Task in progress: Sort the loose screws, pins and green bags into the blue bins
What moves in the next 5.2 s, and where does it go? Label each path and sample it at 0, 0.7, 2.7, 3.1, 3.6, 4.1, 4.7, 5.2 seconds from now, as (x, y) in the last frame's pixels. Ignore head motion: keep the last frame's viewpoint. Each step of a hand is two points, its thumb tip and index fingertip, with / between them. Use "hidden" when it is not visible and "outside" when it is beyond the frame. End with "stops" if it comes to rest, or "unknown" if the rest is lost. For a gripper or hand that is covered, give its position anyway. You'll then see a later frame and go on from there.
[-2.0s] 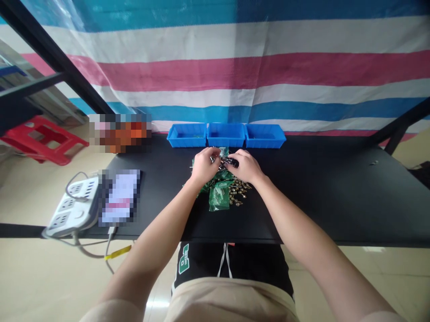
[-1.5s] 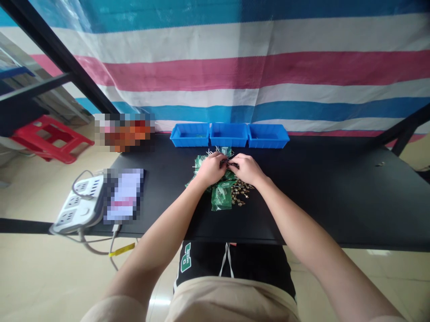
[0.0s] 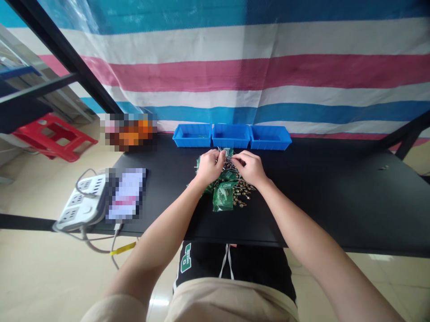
left hand: (225, 151)/(221, 166) (223, 151)/(224, 157) (231, 158)/(229, 157) (226, 163)/(228, 159) (226, 165)/(229, 161) (227, 166)/(230, 162) (228, 164)/(231, 157) (228, 163)/(231, 158)
right hand: (232, 159)/(230, 160) (233, 159)/(232, 162) (249, 145)/(247, 146) (231, 165)/(231, 158) (231, 166)/(230, 163) (235, 164)/(229, 164) (235, 163)/(231, 161) (234, 164)/(233, 165)

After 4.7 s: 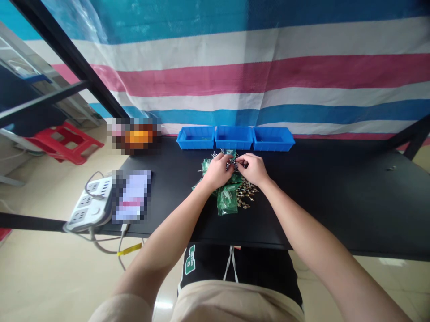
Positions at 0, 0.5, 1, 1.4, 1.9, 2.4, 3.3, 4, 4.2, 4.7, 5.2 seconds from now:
silver metal pin: hidden hidden hidden (235, 159) (234, 163) (240, 148) (262, 140) hidden hidden hidden hidden
left hand: (231, 165)/(234, 158) (232, 165)/(234, 160) (232, 164)/(234, 158) (232, 161)/(236, 158) (230, 156)/(225, 168) (227, 150)/(218, 167) (223, 158)/(222, 157) (226, 169)/(225, 168) (225, 169)/(227, 170) (227, 158)/(229, 157) (230, 156)/(228, 154)
right hand: (238, 164)/(235, 163) (238, 165)/(236, 167) (239, 161)/(237, 164) (235, 160)/(239, 166) (235, 163)/(234, 165) (243, 153)/(243, 158) (262, 141)/(261, 143) (233, 167)/(232, 165) (233, 168)/(231, 165) (231, 167)/(230, 165) (233, 165)/(233, 169)

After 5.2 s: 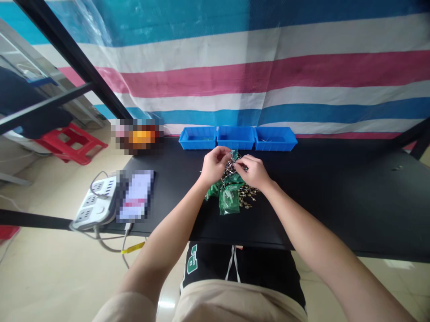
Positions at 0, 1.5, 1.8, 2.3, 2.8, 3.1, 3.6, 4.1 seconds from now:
silver metal pin: (233, 161) hidden (264, 141) hidden hidden hidden hidden hidden
left hand: (231, 156)/(230, 153) (230, 157)/(229, 155) (230, 159)/(229, 155) (230, 166)/(228, 164) (227, 166)/(231, 165) (227, 165)/(231, 162) (227, 165)/(228, 166) (227, 165)/(227, 166)

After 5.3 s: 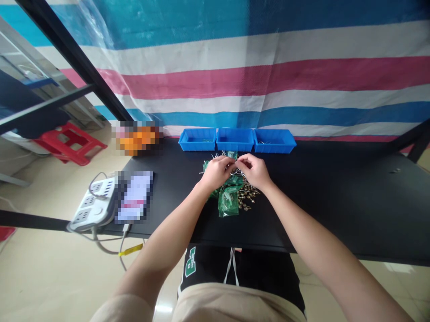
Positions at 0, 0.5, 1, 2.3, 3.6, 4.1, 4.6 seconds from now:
left hand: (237, 165)/(236, 165) (234, 162)/(232, 163) (228, 160)/(227, 157) (227, 167)/(227, 167) (228, 165)/(227, 165) (229, 169)/(229, 168) (227, 168)/(231, 167)
right hand: (235, 162)/(237, 163) (234, 168)/(230, 160) (235, 160)/(236, 142) (235, 170)/(233, 166) stops

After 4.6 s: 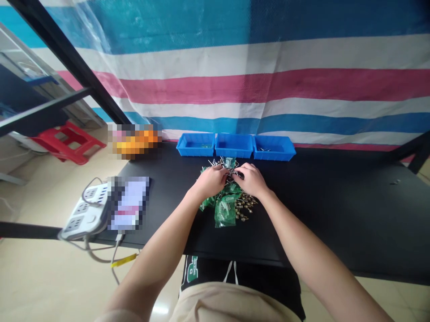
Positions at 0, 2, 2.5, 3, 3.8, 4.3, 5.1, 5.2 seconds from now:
silver metal pin: hidden (243, 153) (254, 152) (263, 151) hidden hidden hidden hidden
left hand: (225, 175)/(230, 174) (232, 161)/(227, 159) (227, 166)/(227, 165) (227, 171)/(228, 170) (229, 176)/(230, 174) (229, 176)/(231, 173) (232, 168)/(237, 167) (232, 168)/(235, 168)
right hand: (234, 174)/(233, 173) (245, 160)/(244, 165) unknown

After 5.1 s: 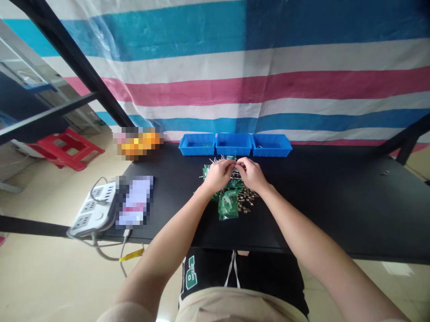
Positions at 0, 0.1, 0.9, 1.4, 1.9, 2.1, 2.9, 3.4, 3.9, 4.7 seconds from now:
silver metal pin: (235, 163) (236, 163) (237, 163) (267, 145) (263, 147) hidden hidden hidden hidden hidden
left hand: (233, 164)/(237, 164) (233, 164)/(236, 164) (226, 156)/(223, 168) (228, 164)/(227, 163) (226, 165)/(226, 161) (225, 169)/(226, 169) (222, 171)/(226, 173) (223, 170)/(226, 172) (232, 168)/(234, 168) (230, 161)/(225, 174)
right hand: (236, 166)/(235, 166) (236, 165)/(235, 164) (238, 163)/(237, 167) (265, 148)/(265, 151) (259, 148)/(257, 150) (239, 165)/(239, 161) (234, 172)/(234, 175) (238, 164)/(233, 165) (234, 168)/(232, 164) (236, 166)/(237, 172)

